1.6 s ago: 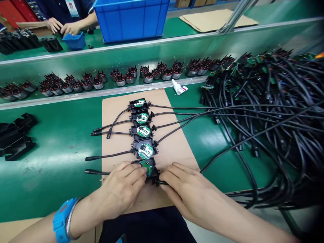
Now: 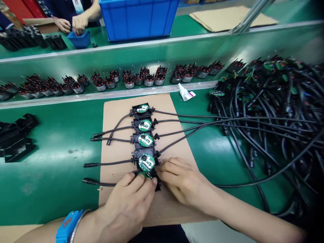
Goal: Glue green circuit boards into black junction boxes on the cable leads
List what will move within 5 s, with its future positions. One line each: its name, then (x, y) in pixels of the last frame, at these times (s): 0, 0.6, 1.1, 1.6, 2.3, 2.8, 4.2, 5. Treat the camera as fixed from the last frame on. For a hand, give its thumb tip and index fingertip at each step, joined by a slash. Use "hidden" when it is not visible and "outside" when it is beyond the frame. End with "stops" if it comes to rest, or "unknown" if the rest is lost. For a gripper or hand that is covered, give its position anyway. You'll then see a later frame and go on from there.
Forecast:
left hand: (147, 202)/(156, 184) (127, 165)/(131, 164) (129, 159)/(132, 161) (130, 162)/(135, 164) (127, 160)/(131, 166) (141, 172)/(149, 167) (133, 155)/(145, 145) (132, 139)/(133, 140)
right hand: (167, 175)/(160, 180) (180, 173)/(177, 181) (160, 167)/(153, 163) (154, 172)/(148, 163) (152, 171)/(146, 164) (168, 168)/(164, 169) (167, 141)/(159, 139) (165, 146)/(161, 149)

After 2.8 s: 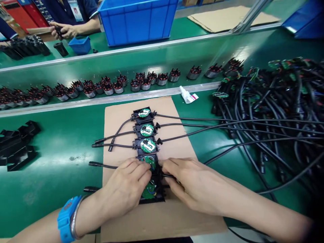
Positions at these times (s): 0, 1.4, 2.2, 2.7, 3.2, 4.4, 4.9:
left hand: (144, 180)/(153, 175) (135, 162)/(148, 152) (135, 146)/(135, 146) (133, 147)/(135, 147) (128, 146)/(129, 153) (143, 155)/(151, 155) (141, 155)/(153, 152)
right hand: (172, 176)/(168, 177) (171, 147)/(162, 145) (168, 152)/(164, 156) (158, 152)/(148, 146) (158, 153)/(149, 147) (166, 153)/(167, 157) (166, 143)/(166, 151)

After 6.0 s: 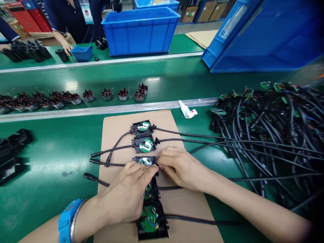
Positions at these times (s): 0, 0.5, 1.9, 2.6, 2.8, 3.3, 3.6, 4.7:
left hand: (141, 188)/(158, 169) (127, 147)/(130, 145) (135, 147)/(135, 149) (127, 152)/(129, 156) (131, 150)/(135, 148) (137, 153)/(145, 145) (141, 156)/(149, 155) (139, 157)/(153, 150)
right hand: (164, 162)/(164, 170) (170, 145)/(166, 146) (156, 150)/(153, 150) (156, 156)/(149, 153) (156, 156)/(151, 153) (168, 157)/(154, 146) (165, 152)/(170, 161) (161, 150)/(160, 155)

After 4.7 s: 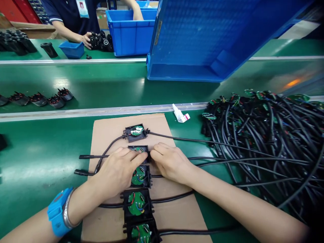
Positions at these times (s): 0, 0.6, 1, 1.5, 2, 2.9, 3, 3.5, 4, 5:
left hand: (131, 164)/(146, 156) (131, 163)/(146, 153) (124, 145)/(129, 134) (117, 131)/(121, 130) (119, 136)/(121, 136) (119, 140)/(120, 142) (119, 139)/(121, 141) (133, 143)/(138, 143) (133, 145)/(138, 144) (132, 144)/(143, 136)
right hand: (155, 155)/(153, 160) (154, 154)/(151, 155) (155, 136)/(149, 135) (154, 132)/(153, 135) (145, 131)/(142, 131) (143, 142)/(140, 141) (143, 142)/(139, 140) (154, 140)/(151, 142) (147, 133)/(151, 141) (148, 133)/(145, 136)

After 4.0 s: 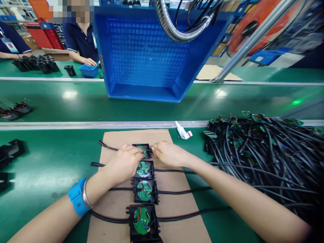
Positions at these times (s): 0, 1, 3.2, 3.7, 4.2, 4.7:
green circuit board with cable leads and black junction box: (145, 191) (145, 191) (148, 150) (173, 114) hidden hidden
green circuit board with cable leads and black junction box: (144, 169) (144, 169) (145, 131) (171, 104) hidden hidden
green circuit board with cable leads and black junction box: (143, 151) (146, 151) (140, 119) (166, 96) hidden hidden
row of three empty black junction boxes: (10, 153) (10, 153) (10, 153) (10, 153) (10, 153) (3, 154)
pair of empty black junction boxes: (6, 181) (6, 181) (6, 181) (6, 181) (6, 181) outside
left hand: (139, 159)/(144, 158) (139, 158)/(148, 151) (114, 136)/(114, 135) (157, 104)/(154, 99) (49, 148)/(49, 142) outside
right hand: (153, 148)/(156, 156) (153, 148)/(150, 151) unknown

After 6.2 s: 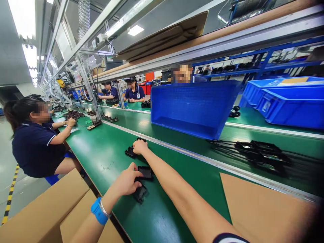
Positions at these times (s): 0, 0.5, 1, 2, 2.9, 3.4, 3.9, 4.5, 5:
row of three empty black junction boxes: (136, 150) (241, 209) outside outside outside stops
pair of empty black junction boxes: (142, 183) (174, 185) outside hidden outside stops
left hand: (140, 183)/(144, 177) (173, 182)/(171, 185) (322, 242)/(307, 230) outside/(304, 230) unknown
right hand: (133, 149)/(135, 146) (255, 223)/(247, 220) unknown

